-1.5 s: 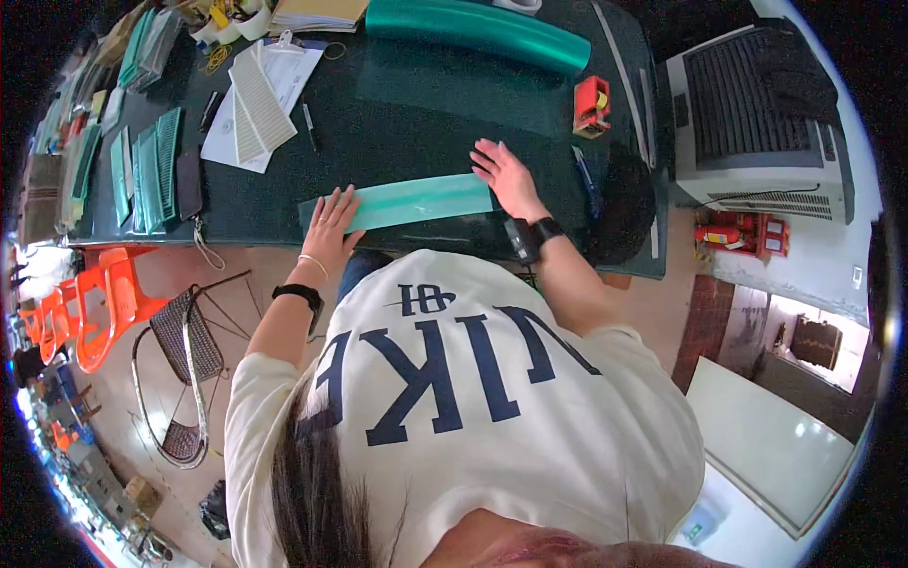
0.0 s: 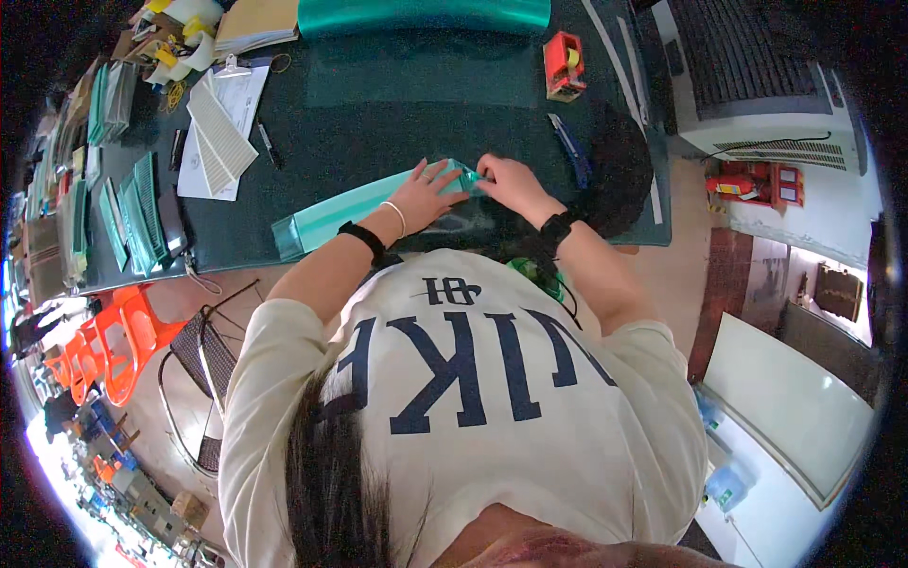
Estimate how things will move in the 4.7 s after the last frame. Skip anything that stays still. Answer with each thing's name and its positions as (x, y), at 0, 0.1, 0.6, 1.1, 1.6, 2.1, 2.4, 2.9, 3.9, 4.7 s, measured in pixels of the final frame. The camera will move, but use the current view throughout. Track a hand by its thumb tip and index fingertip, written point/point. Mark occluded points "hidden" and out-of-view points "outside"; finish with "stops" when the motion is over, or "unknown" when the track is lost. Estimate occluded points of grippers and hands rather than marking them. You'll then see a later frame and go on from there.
slotted strip wrapped in green film: (376, 200) (377, 199) (375, 200) (374, 200) (377, 208) (363, 195) (376, 166) (374, 161) (364, 172) (373, 170)
left hand: (447, 210)/(463, 194) (446, 209)/(463, 197) (442, 211)/(463, 199) (458, 189)/(474, 173) (431, 185)/(446, 179) (421, 209)/(431, 188) (437, 191)/(448, 180) (441, 187)/(454, 172) (420, 206)/(442, 184) (388, 195)/(389, 174)
right hand: (482, 182)/(482, 177) (483, 181)/(478, 176) (470, 176)/(472, 170) (485, 168)/(487, 172) (461, 231)/(457, 224) (583, 72)/(575, 72) (576, 67)/(562, 75) (586, 88)/(579, 87) (421, 162)/(436, 179) (472, 178)/(482, 174)

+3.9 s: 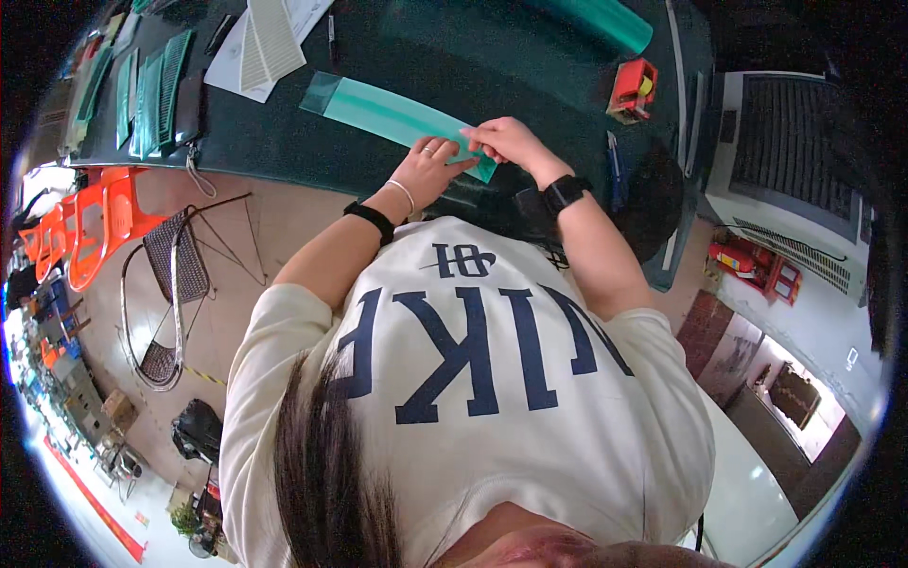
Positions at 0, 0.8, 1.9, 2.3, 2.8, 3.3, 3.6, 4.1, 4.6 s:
slotted strip wrapped in green film: (402, 121) (410, 122) (432, 117) (448, 146) (415, 138) (441, 154) (439, 148) (463, 109) (402, 75)
left hand: (445, 174)/(476, 160) (418, 151)/(426, 131) (402, 93)/(422, 93) (422, 97)/(432, 94) (394, 80)/(400, 92) (404, 124)/(399, 118) (404, 101)/(407, 51) (446, 78)/(438, 16) (373, 40)/(363, 15)
right hand: (464, 131)/(472, 152) (508, 164)/(518, 163) (441, 79)/(436, 67) (480, 77)/(479, 56) (418, 105)/(403, 88) (459, 104)/(436, 91) (472, 95)/(454, 78) (504, 59)/(491, 49) (636, 105)/(652, 119)

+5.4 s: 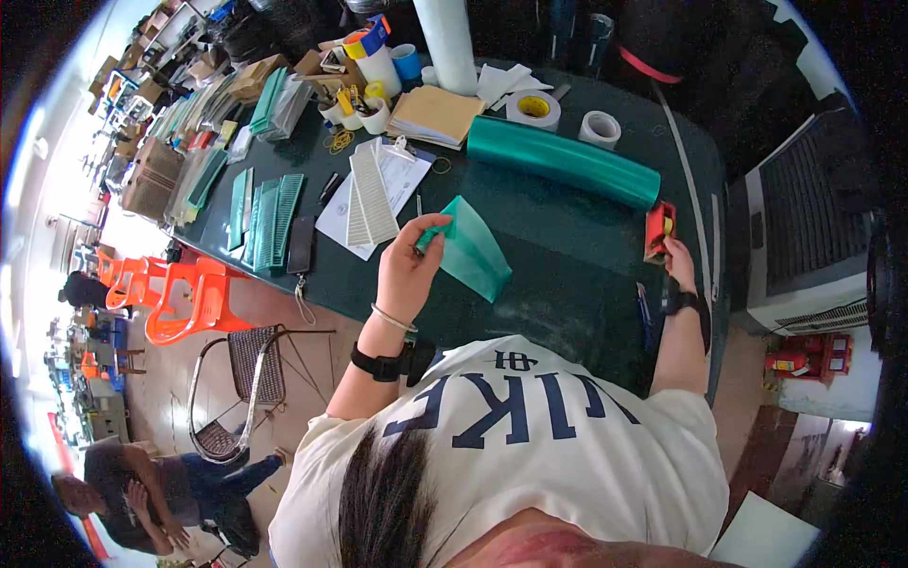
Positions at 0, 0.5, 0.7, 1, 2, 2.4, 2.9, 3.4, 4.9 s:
slotted strip wrapped in green film: (470, 248) (489, 246) (495, 243) (497, 264) (514, 273) (513, 268) (501, 279) (498, 284) (503, 274)
black marker pen: (418, 206) (418, 206) (418, 206) (418, 206) (418, 206) (418, 206) (418, 206) (418, 206) (576, 316)
left hand: (439, 241)/(444, 222) (453, 227)/(450, 194) (469, 230)/(455, 188) (472, 238)/(457, 194) (447, 269)/(461, 226) (442, 242)/(470, 224) (439, 310)/(428, 278) (443, 316)/(441, 282) (449, 280)/(453, 251)
right hand: (663, 237)/(659, 244) (665, 260)/(662, 263) (596, 226)/(583, 235) (488, 228)/(499, 250) (531, 290)/(533, 281) (546, 276)/(546, 253) (577, 308)/(574, 311) (592, 295)/(588, 297) (605, 316)/(593, 316)

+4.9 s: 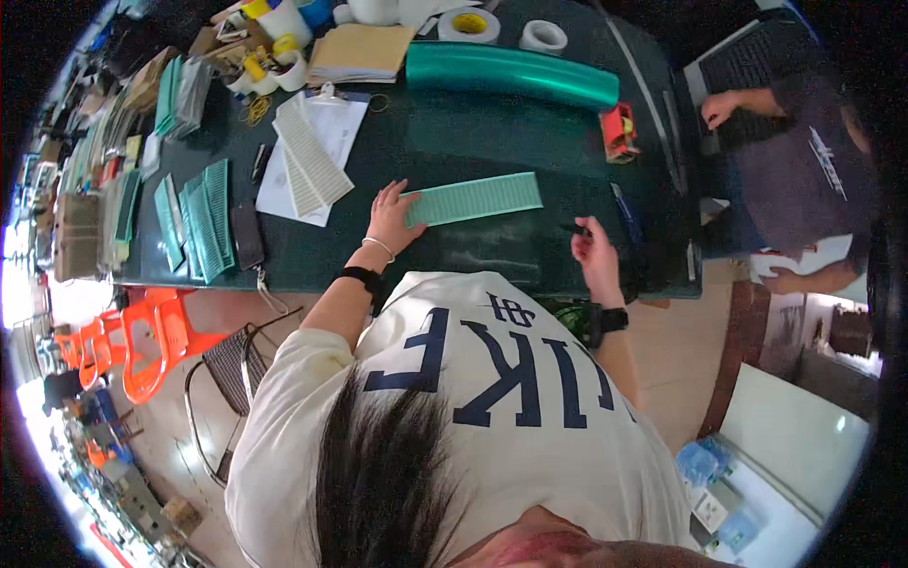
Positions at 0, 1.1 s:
slotted strip wrapped in green film: (472, 199) (491, 225)
black marker pen: (577, 230) (589, 247)
left hand: (418, 219)/(416, 187) (502, 203)/(487, 95)

